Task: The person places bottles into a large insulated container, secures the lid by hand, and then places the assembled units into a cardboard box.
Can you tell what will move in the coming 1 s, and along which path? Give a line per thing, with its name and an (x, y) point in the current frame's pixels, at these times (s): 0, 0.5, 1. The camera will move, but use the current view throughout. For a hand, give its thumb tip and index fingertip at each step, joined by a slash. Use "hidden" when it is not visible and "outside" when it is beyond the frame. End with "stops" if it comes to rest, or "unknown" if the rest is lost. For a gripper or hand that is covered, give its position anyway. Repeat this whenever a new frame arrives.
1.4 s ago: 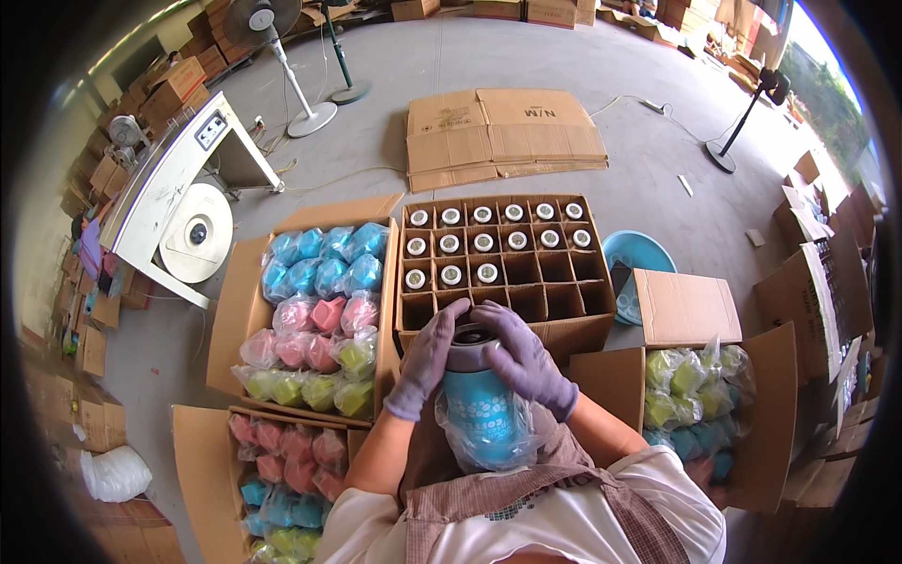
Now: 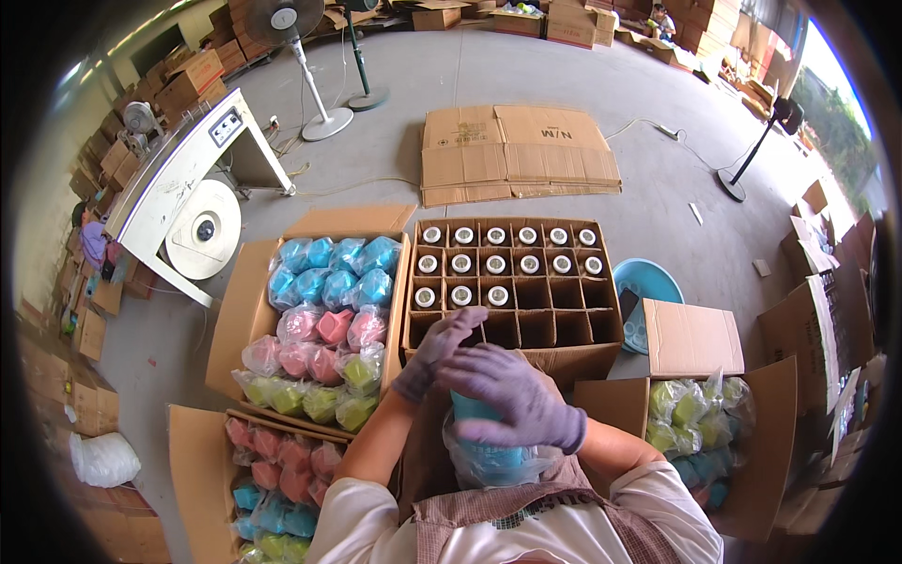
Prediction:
left hand: (465, 313)/(487, 314) (482, 315)/(503, 317) (498, 324)/(530, 336)
right hand: (464, 434)/(453, 372) (486, 410)/(475, 364) (488, 398)/(481, 380)

